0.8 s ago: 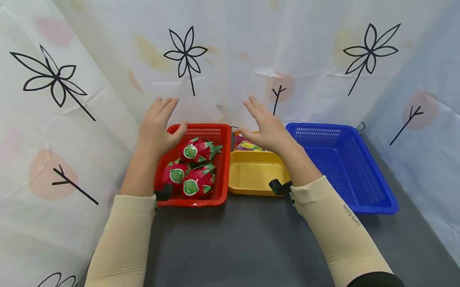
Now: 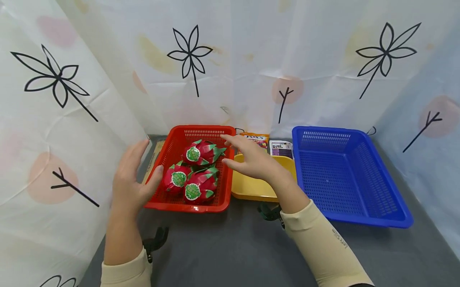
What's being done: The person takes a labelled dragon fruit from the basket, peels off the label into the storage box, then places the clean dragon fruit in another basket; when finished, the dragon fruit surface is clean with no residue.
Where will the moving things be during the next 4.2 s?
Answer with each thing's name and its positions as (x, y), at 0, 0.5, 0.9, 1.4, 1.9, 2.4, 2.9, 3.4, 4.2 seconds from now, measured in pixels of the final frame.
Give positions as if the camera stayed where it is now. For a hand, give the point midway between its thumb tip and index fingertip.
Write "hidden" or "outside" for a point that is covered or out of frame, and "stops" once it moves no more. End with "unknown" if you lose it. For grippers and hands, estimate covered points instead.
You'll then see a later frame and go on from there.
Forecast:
red dragon fruit: (201, 187) (201, 187) (201, 187) (197, 189) (196, 188) (195, 178) (219, 174) (249, 189) (268, 231)
round green and white label: (193, 191) (193, 191) (193, 191) (190, 194) (188, 192) (186, 181) (209, 176) (242, 190) (261, 230)
left hand: (154, 155) (148, 179) (147, 186) (144, 192) stops
right hand: (220, 150) (211, 173) (204, 180) (199, 183) (198, 183) (201, 173) (229, 170) (264, 186) (280, 230)

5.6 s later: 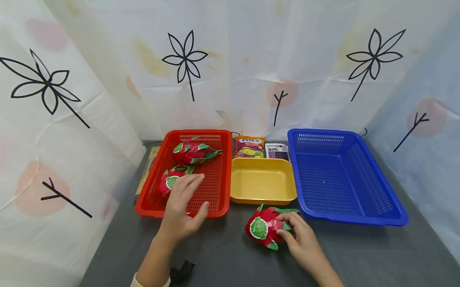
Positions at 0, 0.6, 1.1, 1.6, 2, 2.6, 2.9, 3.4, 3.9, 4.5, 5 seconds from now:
round green and white label: (259, 228) (259, 228) (259, 227) (258, 226) (258, 228) (257, 230) (256, 228) (266, 199) (272, 191) (268, 181) (255, 182)
left hand: (205, 192) (256, 218) (264, 226) (263, 222) (263, 223) (264, 224) (263, 223) (262, 221) (259, 220) (257, 219) (254, 218)
right hand: (276, 227) (276, 226) (276, 225) (269, 223) (260, 223) (257, 225) (257, 225) (273, 195) (279, 188) (275, 180) (260, 184)

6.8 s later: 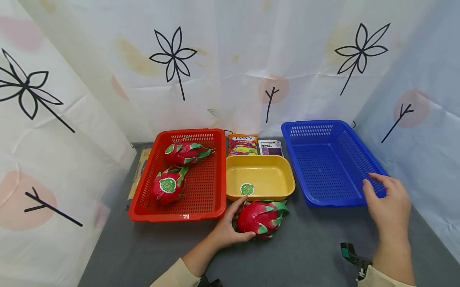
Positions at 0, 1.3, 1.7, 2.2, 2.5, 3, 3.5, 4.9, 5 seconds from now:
red dragon fruit: (260, 218) (278, 223) (288, 232) (326, 196) (334, 177) (335, 182) (331, 188) (325, 190) (325, 190)
left hand: (250, 215) (266, 218) (274, 222) (308, 189) (322, 170) (334, 176) (328, 190) (290, 184) (274, 184)
right hand: (370, 179) (391, 191) stops

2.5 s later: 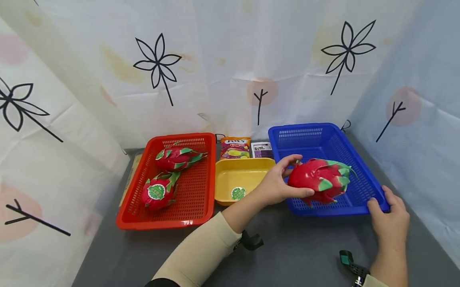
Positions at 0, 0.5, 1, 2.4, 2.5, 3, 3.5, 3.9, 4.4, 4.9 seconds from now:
red dragon fruit: (319, 180) (323, 185) (321, 190) (313, 193) stops
left hand: (307, 173) (322, 178) (318, 192) (267, 190) (249, 190) (161, 194) (119, 205) (121, 209) stops
right hand: (382, 193) (381, 192) (382, 193) (382, 193) (381, 193) (382, 193) (382, 193) (382, 193) (382, 194) (350, 169)

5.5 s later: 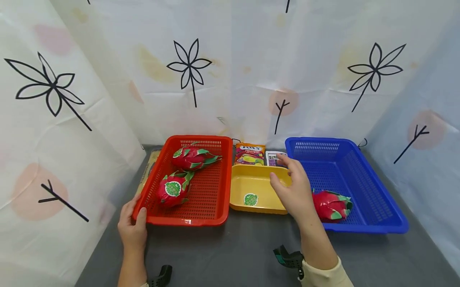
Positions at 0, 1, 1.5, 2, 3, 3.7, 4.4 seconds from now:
red dragon fruit: (174, 189) (174, 189) (173, 190) (173, 196) (190, 179) (254, 202) (263, 251)
round green and white label: (172, 188) (172, 188) (172, 188) (171, 200) (187, 177) (254, 201) (259, 253)
right hand: (273, 165) (190, 179) (181, 189) (181, 195) (202, 178) (272, 207) (278, 247)

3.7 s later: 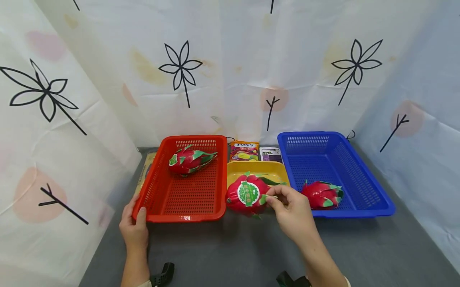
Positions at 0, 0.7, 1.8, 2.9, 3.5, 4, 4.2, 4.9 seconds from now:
red dragon fruit: (248, 195) (259, 241) (259, 229) (260, 229) (258, 229) stops
round green and white label: (248, 193) (255, 243) (256, 222) (258, 225) (256, 225) (257, 224) (256, 222) (246, 177)
left hand: (136, 202) (136, 203) (154, 198) (262, 225) (259, 228) (259, 228) (259, 227) (253, 223)
right hand: (265, 198) (273, 237) (272, 228) (274, 229) (258, 219) (257, 218) (258, 214) (252, 175)

